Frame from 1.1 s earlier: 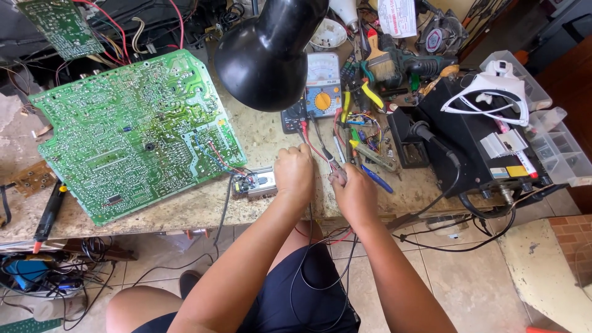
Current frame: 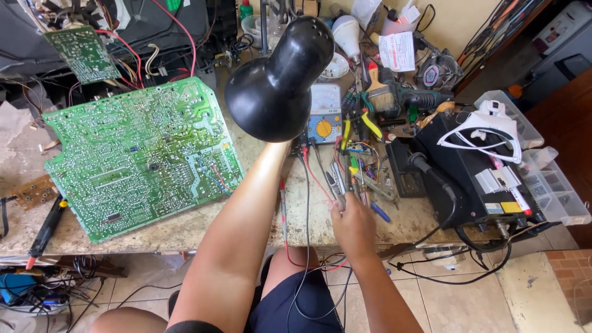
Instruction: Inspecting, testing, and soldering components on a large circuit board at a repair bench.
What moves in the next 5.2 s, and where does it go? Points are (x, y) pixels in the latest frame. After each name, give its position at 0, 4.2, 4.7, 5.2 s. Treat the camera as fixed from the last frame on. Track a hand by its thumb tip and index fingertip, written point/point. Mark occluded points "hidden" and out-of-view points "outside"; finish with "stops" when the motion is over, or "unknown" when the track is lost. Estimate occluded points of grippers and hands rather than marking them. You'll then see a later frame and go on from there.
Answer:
red multimeter probe: (283, 205) hidden hidden outside
pink-handled screwdriver: (340, 199) (367, 192) stops
right hand: (334, 209)/(340, 212) (179, 20)/(182, 21) (170, 11)/(174, 11) (220, 65)/(229, 71)

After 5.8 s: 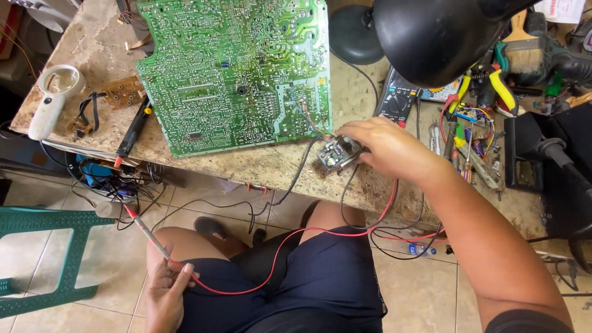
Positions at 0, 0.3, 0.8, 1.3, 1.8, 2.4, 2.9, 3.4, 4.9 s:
small power module with metal heatsink: (338, 154) (338, 149) (335, 145) (336, 139) (338, 142) (347, 131) stops
red multimeter probe: (148, 234) (150, 232) (158, 275) hidden hidden hidden hidden hidden hidden
yellow-tipped tester screwdriver: (475, 162) (475, 162) (475, 162) (465, 153) (446, 192) (334, 195) (337, 187) (340, 187) (352, 193)
left hand: (187, 267)/(170, 246) (189, 265)/(171, 243) (191, 291)/(173, 266) (223, 287)/(209, 279) (335, 173)/(317, 151) (340, 153)/(331, 147) (336, 153)/(334, 151) (333, 153)/(336, 153) (331, 156)/(338, 159)
right hand: (359, 161)/(337, 134) (375, 139)/(333, 128) (364, 145)/(342, 124) (470, 166)/(477, 154) (434, 199)/(447, 190) (338, 187)/(331, 188) (341, 179)/(334, 177) (346, 180)/(334, 179) (351, 183)/(351, 181)

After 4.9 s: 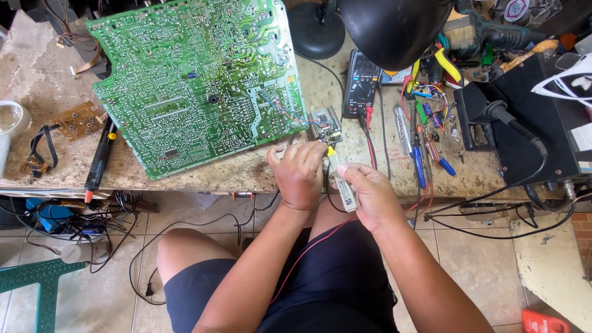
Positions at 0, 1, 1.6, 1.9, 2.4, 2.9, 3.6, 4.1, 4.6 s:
yellow-tipped tester screwdriver: (341, 179) (346, 180) (350, 181) (366, 187) (366, 182) (352, 158) (349, 154) (351, 160) (390, 157)
pink-handled screwdriver: (432, 148) (432, 148) (432, 148) (432, 148) (432, 148) (432, 148) (432, 148) (432, 148) (436, 136)
left hand: (317, 148)/(325, 149) (316, 149)/(327, 149) (320, 147)/(327, 148) (327, 141)/(326, 137) (334, 138)/(331, 119) (330, 138)/(329, 122) (330, 138)/(329, 125) (334, 141)/(332, 128) (336, 142)/(338, 130)
right hand: (340, 171)/(338, 169) (342, 170)/(341, 176) (349, 171)/(344, 170) (370, 189)/(364, 178) (361, 195)/(369, 171) (354, 168)/(357, 152) (353, 166)/(355, 151) (361, 174)/(359, 159) (424, 146)/(434, 138)

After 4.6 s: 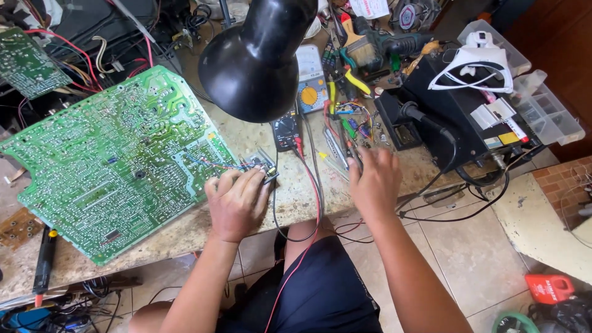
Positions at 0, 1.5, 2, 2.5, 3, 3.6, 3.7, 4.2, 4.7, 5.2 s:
pink-handled screwdriver: (363, 148) (281, 211) (287, 207) (289, 199) (287, 208) (288, 207) (287, 207) (283, 210) (285, 211) (277, 214)
left hand: (266, 182)/(264, 172) (261, 181)/(256, 178) stops
right hand: (353, 161)/(361, 151) (275, 215)/(276, 204) (280, 208)/(287, 198) (282, 203)/(295, 193) (282, 211)/(293, 200) (283, 209)/(293, 197) (283, 208)/(292, 196) (285, 211)/(287, 199) (283, 209)/(291, 200) (280, 214)/(285, 204)

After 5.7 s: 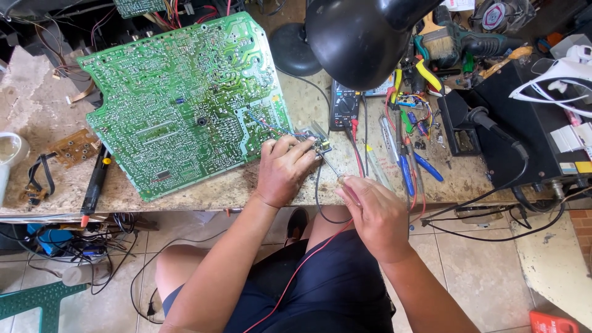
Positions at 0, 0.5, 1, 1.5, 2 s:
small power module with metal heatsink: (316, 140) (308, 145) (309, 146) (306, 162) (302, 167)
pink-handled screwdriver: (346, 188) (393, 169) (395, 147) stops
left hand: (317, 160)/(313, 155) (297, 165)/(301, 169) (253, 228)/(248, 224) (183, 300)/(171, 295) (176, 295)/(170, 293)
right hand: (335, 189)/(341, 181) (372, 178)/(374, 170) (381, 154)/(384, 133) (296, 180)/(304, 139) (297, 190)/(308, 152)

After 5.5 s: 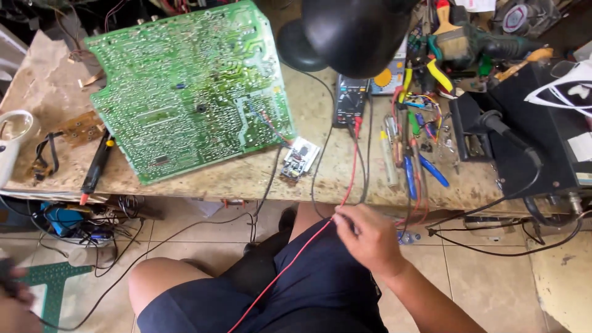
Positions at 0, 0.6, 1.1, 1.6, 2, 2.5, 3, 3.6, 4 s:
black digital multimeter: (351, 101) (345, 103) (344, 101) (344, 101) (349, 112) (345, 89) (343, 74) (342, 67) (342, 67)
black desk lamp: (356, 31) (356, 31) (376, 1) outside (247, 3) stops
black power plug with cord: (7, 276) (169, 264) (211, 277) (207, 280) (185, 280) (171, 266) (157, 281) (203, 325) (238, 316)
left hand: (4, 267)/(28, 260) (182, 263)/(167, 267) (221, 279)/(209, 267) (214, 282)/(202, 270) (193, 286)/(185, 267) (178, 267)/(168, 255) (172, 278)/(160, 267) (223, 325)/(211, 320) (252, 308)/(249, 295)
right hand: (338, 219)/(337, 210) (332, 94)/(360, 54) outside outside (334, 88)/(364, 50) (329, 79)/(336, 57) (322, 53)/(338, 22) (283, 249)/(286, 241) (226, 305)/(193, 293)

